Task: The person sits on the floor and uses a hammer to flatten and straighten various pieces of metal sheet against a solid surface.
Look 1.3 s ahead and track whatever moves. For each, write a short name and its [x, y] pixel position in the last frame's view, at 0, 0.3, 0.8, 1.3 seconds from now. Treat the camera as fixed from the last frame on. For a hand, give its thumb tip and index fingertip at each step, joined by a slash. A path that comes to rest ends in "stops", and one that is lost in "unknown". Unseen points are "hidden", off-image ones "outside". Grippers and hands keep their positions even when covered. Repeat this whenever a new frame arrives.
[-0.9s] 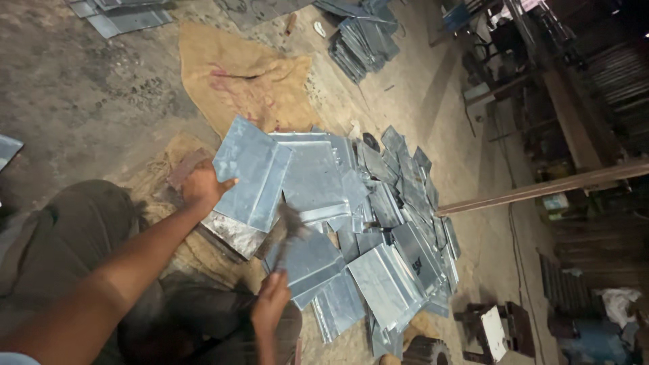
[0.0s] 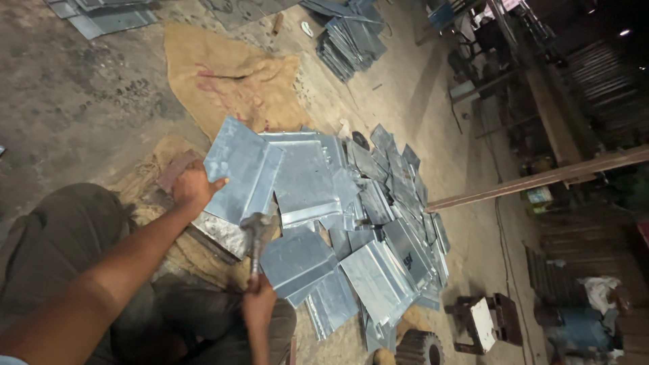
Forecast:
blue-gray creased metal sheet: [241, 172] [226, 200] [217, 221] [257, 231]
hammer: [256, 246] [276, 269] [278, 284] [280, 286]
left hand: [227, 182]/[199, 171] [208, 211]/[185, 195] [196, 201]/[182, 198] [221, 226]/[235, 218]
right hand: [257, 276]/[256, 281] [274, 299]/[268, 307] [272, 296]/[265, 313] [279, 299]/[266, 315]

